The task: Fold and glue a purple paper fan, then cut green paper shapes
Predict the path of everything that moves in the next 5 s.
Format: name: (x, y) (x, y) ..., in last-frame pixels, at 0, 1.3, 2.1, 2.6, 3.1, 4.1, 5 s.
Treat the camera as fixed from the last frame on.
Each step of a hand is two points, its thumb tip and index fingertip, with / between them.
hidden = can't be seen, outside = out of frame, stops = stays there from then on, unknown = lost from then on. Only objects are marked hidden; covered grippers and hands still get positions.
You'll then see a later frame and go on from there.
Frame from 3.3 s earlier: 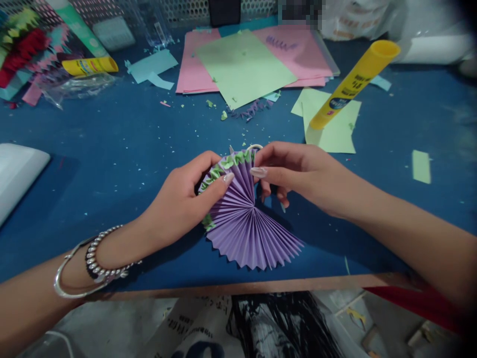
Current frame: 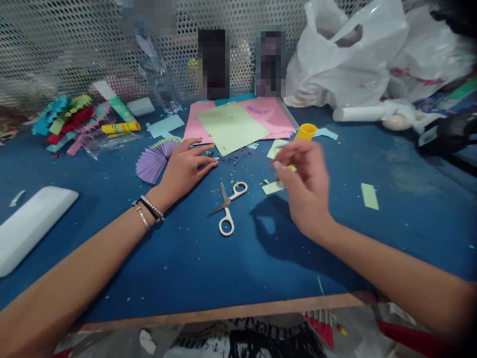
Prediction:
yellow glue stick: (304, 135) (278, 145) (266, 179) (263, 190) (273, 167) (279, 162) (272, 165)
left hand: (215, 165)/(217, 163) (238, 182)/(240, 183) (237, 180)/(242, 181) (234, 178)/(240, 175) (238, 179)/(243, 181) (234, 175)/(238, 179) (236, 185)/(244, 180)
right hand: (279, 164)/(285, 151) (276, 142)/(271, 137) (247, 192)/(263, 173) (242, 201)/(258, 183) (261, 171)/(276, 157) (266, 165)/(282, 153) (254, 174)/(272, 159)

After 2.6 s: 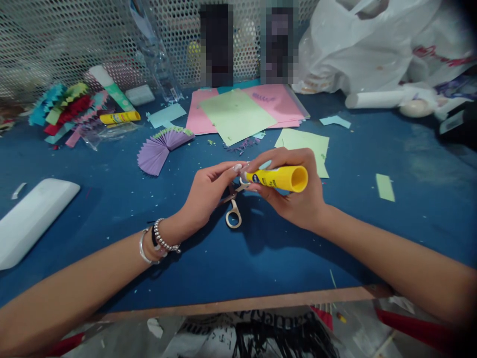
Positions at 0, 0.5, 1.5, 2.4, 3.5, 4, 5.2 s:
yellow glue stick: (277, 179) (288, 154) (295, 149) (287, 151) (290, 154) (285, 163) (318, 128)
left hand: (242, 167)/(247, 165) (247, 168)/(251, 171) (242, 165)/(245, 169) (244, 176)/(251, 170) (245, 174)/(246, 185) (244, 171)/(238, 191) (241, 172)/(234, 193)
right hand: (252, 192)/(272, 172) (273, 159)/(290, 143) (278, 153)/(297, 139) (265, 163)/(287, 145) (276, 162)/(293, 143) (269, 186)/(282, 155) (297, 130)/(319, 119)

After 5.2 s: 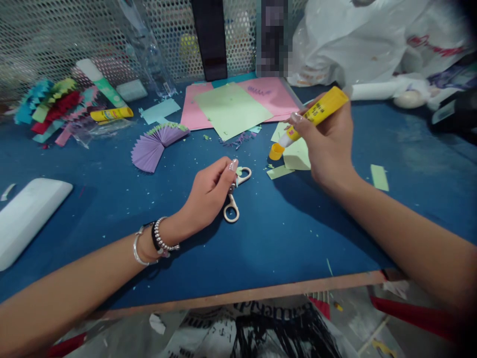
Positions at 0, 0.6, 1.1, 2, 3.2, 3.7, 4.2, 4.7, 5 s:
purple pleated paper fan: (155, 145) (155, 145) (155, 145) (155, 145) (155, 145) (155, 145) (158, 145) (188, 170) (184, 175)
yellow glue stick: (313, 117) (286, 133) (286, 129) stops
small white-handled scissors: (232, 196) (232, 196) (232, 196) (232, 196) (232, 196) (233, 188) (237, 176) stops
tiny green paper cutout: (238, 171) (239, 171) (240, 168) (243, 162) (246, 160) (253, 156) (253, 161) (249, 164) (246, 167)
left hand: (237, 164)/(230, 187) (238, 164)/(231, 186) (237, 163)/(237, 184) (239, 165)/(244, 176) (243, 168)/(250, 172) (239, 209)/(225, 211) (145, 138)/(147, 134) (172, 159)/(177, 145) (178, 173)/(169, 162)
right hand: (293, 121)/(314, 109) (271, 139)/(276, 127) (313, 126)/(371, 96) (253, 166)/(253, 165) (252, 167)/(255, 164) (260, 161)/(262, 161) (259, 166)/(262, 166) (254, 170)/(258, 169) (252, 174)/(256, 172)

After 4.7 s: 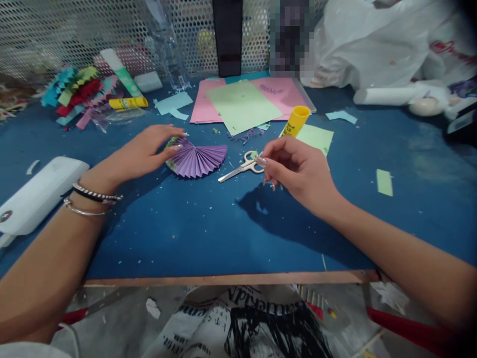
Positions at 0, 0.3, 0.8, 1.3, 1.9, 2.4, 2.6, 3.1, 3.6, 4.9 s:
purple pleated paper fan: (195, 159) (192, 164) (197, 167) (209, 170) (217, 171) (221, 171) (222, 169) (223, 173) (218, 168) (216, 178)
tiny green paper cutout: (254, 155) (251, 158) (242, 169) (230, 183) (243, 163) (245, 164) (246, 167) (242, 168) (245, 162) (245, 182)
left hand: (181, 147)/(187, 135) (186, 161)/(178, 151) (193, 173)/(174, 180) (202, 175)/(186, 185) (215, 167)/(190, 185) (219, 166)/(215, 148) (223, 171)/(219, 146) (224, 174)/(216, 163) (215, 157)/(209, 142) (230, 184)/(220, 162)
right hand: (259, 160)/(262, 161) (257, 164)/(260, 164) (245, 175)/(249, 173) (237, 189)/(237, 186) (248, 167)/(250, 166) (250, 170)/(250, 168) (250, 171)/(250, 170) (248, 172)/(248, 171) (251, 167)/(252, 165) (257, 185)/(255, 183)

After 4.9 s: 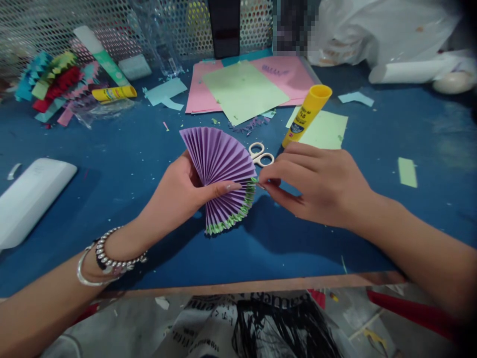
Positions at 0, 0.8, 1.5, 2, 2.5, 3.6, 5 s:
purple pleated paper fan: (222, 179) (225, 180) (223, 182) (223, 183) (222, 184) (222, 184) (213, 163)
left hand: (237, 183)/(223, 157) (231, 180)/(224, 163) (235, 183)/(219, 168) (233, 181)/(223, 160) (234, 182)/(223, 163) (234, 179)/(221, 162) (222, 161)/(211, 163)
right hand: (269, 183)/(266, 181) (272, 188)/(268, 187) (267, 191)/(266, 189) (270, 191)/(261, 185) (264, 193)/(255, 187) (260, 184)/(257, 180) (235, 249)/(254, 247)

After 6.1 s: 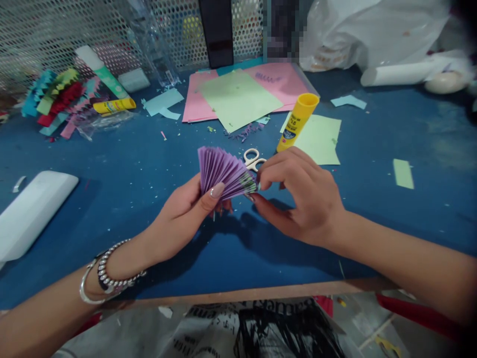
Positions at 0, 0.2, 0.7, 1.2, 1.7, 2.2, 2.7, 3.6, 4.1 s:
purple pleated paper fan: (225, 175) (230, 186) (237, 199) (240, 204) (243, 212) (244, 213) (246, 205) (224, 188) (222, 189)
left hand: (224, 190)/(227, 204) (236, 199)/(234, 205) (236, 207)/(226, 230) (233, 203)/(217, 230) (237, 207)/(222, 234) (242, 204)/(227, 237) (241, 204)/(236, 225) (230, 192)/(224, 184) (222, 182)/(220, 174)
right hand: (260, 191)/(265, 191) (256, 195)/(261, 193) (248, 218)/(233, 165) (240, 232)/(232, 191) (241, 226)/(247, 209) (245, 215)/(250, 216) (244, 225)/(246, 206) (248, 201)/(242, 169) (251, 195)/(253, 188)

